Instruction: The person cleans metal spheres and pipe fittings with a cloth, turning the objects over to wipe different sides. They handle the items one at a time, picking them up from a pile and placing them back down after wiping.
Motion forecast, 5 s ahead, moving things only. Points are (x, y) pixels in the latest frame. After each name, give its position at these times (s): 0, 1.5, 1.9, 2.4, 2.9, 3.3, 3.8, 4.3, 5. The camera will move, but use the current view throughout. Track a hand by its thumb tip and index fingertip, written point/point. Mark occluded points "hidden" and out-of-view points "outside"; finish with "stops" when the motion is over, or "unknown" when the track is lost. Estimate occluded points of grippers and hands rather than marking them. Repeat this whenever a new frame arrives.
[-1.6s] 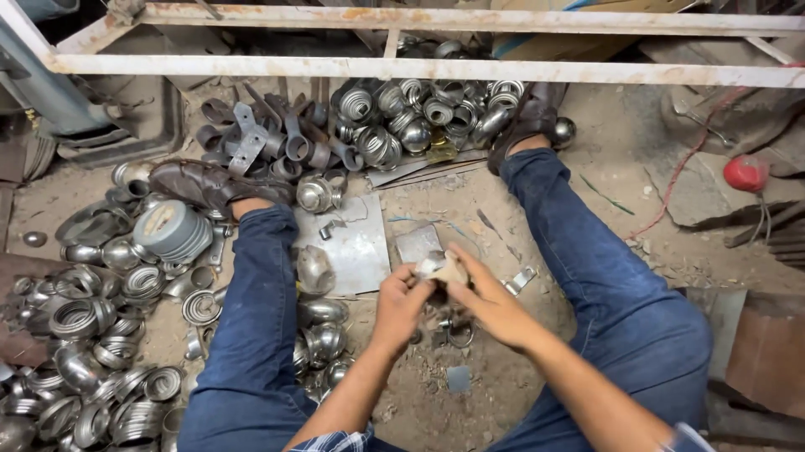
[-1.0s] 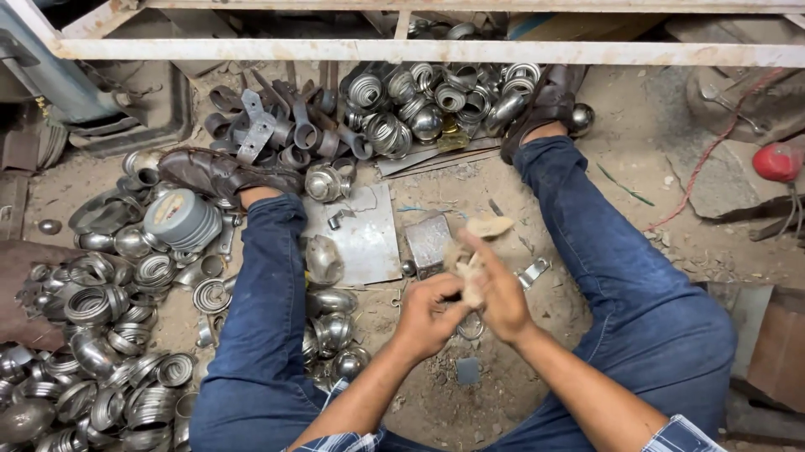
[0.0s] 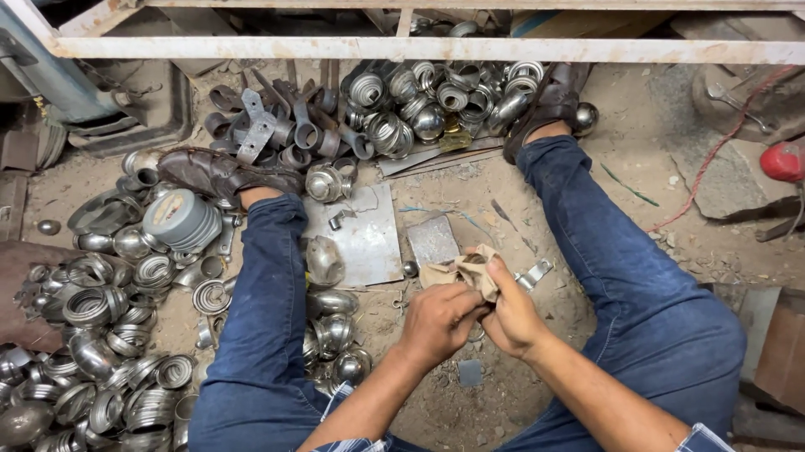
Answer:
beige wiping cloth: (463, 271) (502, 257) (487, 269) (465, 264) (481, 279) (460, 271) (450, 294) (446, 294) (463, 304)
ridged shiny steel ring fitting: (478, 289) (463, 259) (457, 267) (451, 270) (460, 260) (440, 264) (443, 283) (433, 274) (449, 283)
left hand: (483, 309)/(481, 300) (445, 273)/(448, 260) (448, 275)/(453, 260) (453, 281)/(459, 268) (458, 283)/(466, 273) (425, 263)/(434, 244) (442, 268)/(446, 254) (438, 267)/(436, 253) (457, 301)/(460, 263)
right hand: (494, 262)/(466, 251) (512, 247)/(499, 225) (484, 254)/(479, 240) (471, 266)/(473, 253) (480, 261)/(468, 267) (487, 258)/(475, 249) (452, 309)/(441, 299) (453, 310)/(444, 299) (476, 283)/(455, 277)

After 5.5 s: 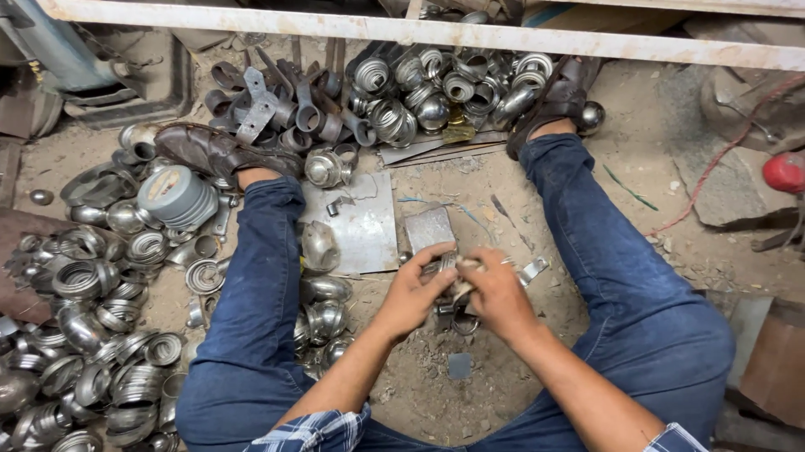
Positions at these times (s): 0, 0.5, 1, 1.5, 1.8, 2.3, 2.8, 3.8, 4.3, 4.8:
beige wiping cloth: (463, 286) (474, 286) (512, 203) (499, 278) (483, 279) (494, 265) (460, 263) (462, 272) (444, 277) (461, 275)
ridged shiny steel ring fitting: (448, 267) (439, 273) (519, 124) (474, 63) stops
ridged shiny steel ring fitting: hidden hidden hidden hidden (328, 290) (374, 304) (444, 281) (468, 287) (448, 270) (478, 294)
left hand: (447, 270)/(449, 247) (459, 297)/(449, 237) (383, 287)/(375, 255) (339, 305)/(357, 294) (352, 316)/(349, 309) (366, 299)/(367, 287) (463, 290)/(458, 271) (473, 306)/(466, 292) (466, 303)/(465, 283) (484, 322)/(478, 307)
right hand: (474, 287)/(458, 269) (487, 272)/(467, 269) (500, 173)/(505, 158) (490, 278)/(481, 251) (474, 283)/(476, 259) (485, 250)/(486, 249) (456, 269)/(449, 232) (478, 242)/(454, 230) (453, 282)/(442, 235) (477, 261)/(464, 241)

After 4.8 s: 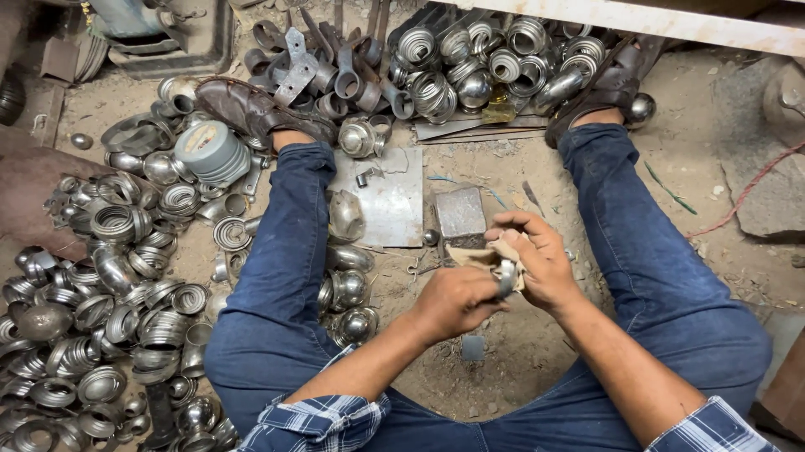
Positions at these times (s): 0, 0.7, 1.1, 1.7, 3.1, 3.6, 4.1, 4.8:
ridged shiny steel ring fitting: (504, 277) (488, 257) (509, 270) (499, 263) (511, 273) (483, 249) (506, 269) (485, 265)
left hand: (508, 306)/(504, 290) (488, 282)/(488, 268) (505, 302)/(500, 291) (493, 294)/(494, 287) (509, 303)/(509, 283) (493, 286)/(494, 272) (501, 298)/(501, 292) (483, 293)/(487, 286)
right hand: (507, 244)/(494, 223) (487, 262)/(482, 219) (516, 231)/(488, 232) (505, 262)/(479, 228) (508, 230)/(493, 234) (484, 260)/(474, 221) (508, 230)/(497, 219) (493, 259)/(472, 231)

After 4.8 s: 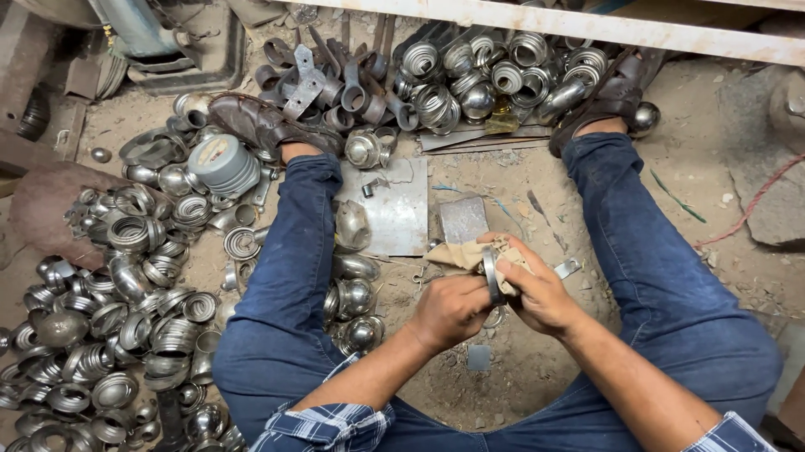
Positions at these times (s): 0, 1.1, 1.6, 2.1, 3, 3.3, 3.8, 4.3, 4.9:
beige wiping cloth: (484, 259) (501, 259) (480, 254) (482, 251) (488, 253) (491, 248) (509, 247) (494, 245) (489, 252)
ridged shiny steel ring fitting: (492, 274) (498, 266) (496, 263) (503, 273) (512, 277) (498, 256) (491, 248) (496, 256) (481, 257)
left hand: (490, 302)/(494, 295) (500, 296)/(498, 288) (505, 299)/(500, 287) (491, 299)/(489, 298) (504, 305)/(503, 297) (491, 289)/(495, 284) (493, 288)/(493, 272) (496, 287)/(492, 277) (492, 289)/(489, 281)
right hand: (500, 268)/(479, 240) (501, 269)/(492, 237) (511, 245)/(499, 229) (509, 246)/(492, 235) (510, 243)/(505, 221) (514, 240)/(498, 232) (492, 267)/(497, 223) (500, 256)/(496, 228) (491, 258)/(487, 222)

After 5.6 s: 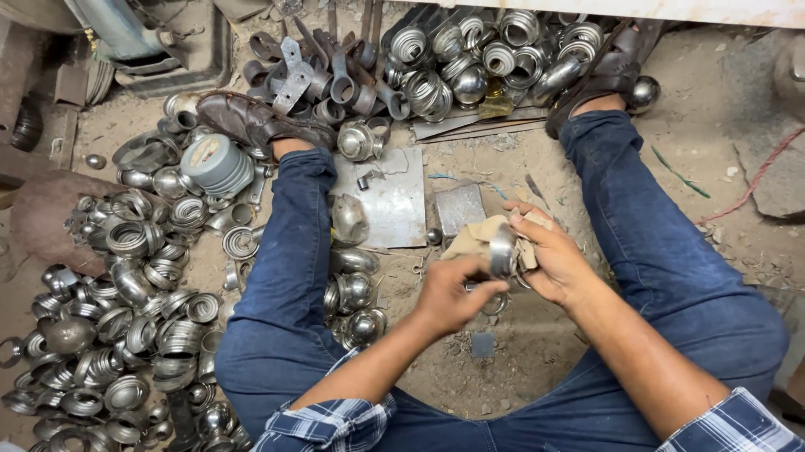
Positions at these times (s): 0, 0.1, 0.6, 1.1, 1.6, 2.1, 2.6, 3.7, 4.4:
beige wiping cloth: (496, 241) (513, 241) (517, 219) (494, 241) (476, 238) (481, 240) (522, 250) (467, 231) (461, 260)
ridged shiny steel ring fitting: (502, 251) (496, 242) (484, 240) (494, 246) (480, 258) (509, 263) (495, 243) (450, 240) (451, 241)
left hand: (504, 289)/(497, 278) (496, 278)/(492, 265) (478, 257)/(479, 240) (493, 273)/(490, 263) (489, 275)/(482, 272) (502, 291)/(497, 280) (484, 277)/(474, 268) (429, 223)/(459, 223) (430, 232)/(456, 219)
right hand: (518, 215)/(507, 206) (523, 212)/(509, 209) (553, 202)/(527, 191) (517, 218)/(498, 209) (490, 250)/(476, 218) (515, 225)/(504, 208) (519, 228)/(504, 206) (475, 267)/(464, 237) (473, 283)/(450, 261)

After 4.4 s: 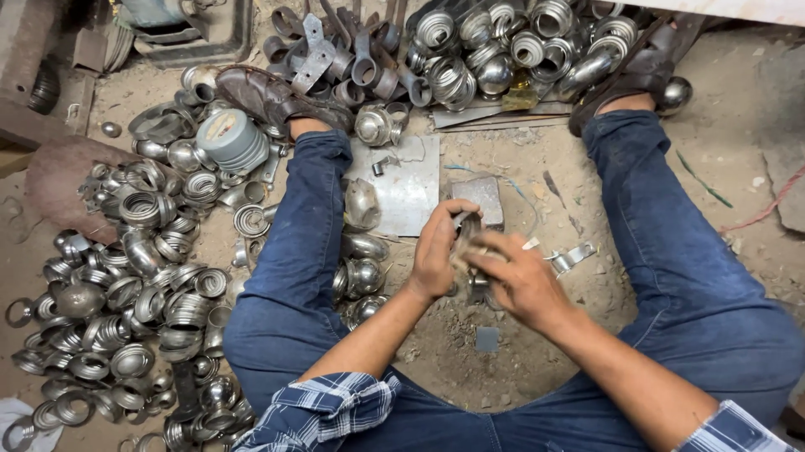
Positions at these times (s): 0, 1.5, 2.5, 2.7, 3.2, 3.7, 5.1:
beige wiping cloth: (475, 254) (473, 263) (484, 254) (473, 299) (474, 296) (496, 255) (498, 268)
ridged shiny steel ring fitting: (467, 234) (466, 236) (474, 235) (472, 236) (469, 236) (470, 242) (477, 251)
left hand: (447, 223)/(473, 211) (457, 219)/(478, 210) (461, 221)/(481, 215) (463, 228)/(483, 220) (457, 222)/(479, 215) (442, 217)/(485, 202) (468, 247)/(492, 205)
right hand: (486, 277)/(464, 254) (486, 271)/(464, 250) (483, 264)/(467, 244) (477, 282)/(463, 268) (477, 275)/(464, 253) (499, 253)/(485, 238) (498, 257)/(492, 245)

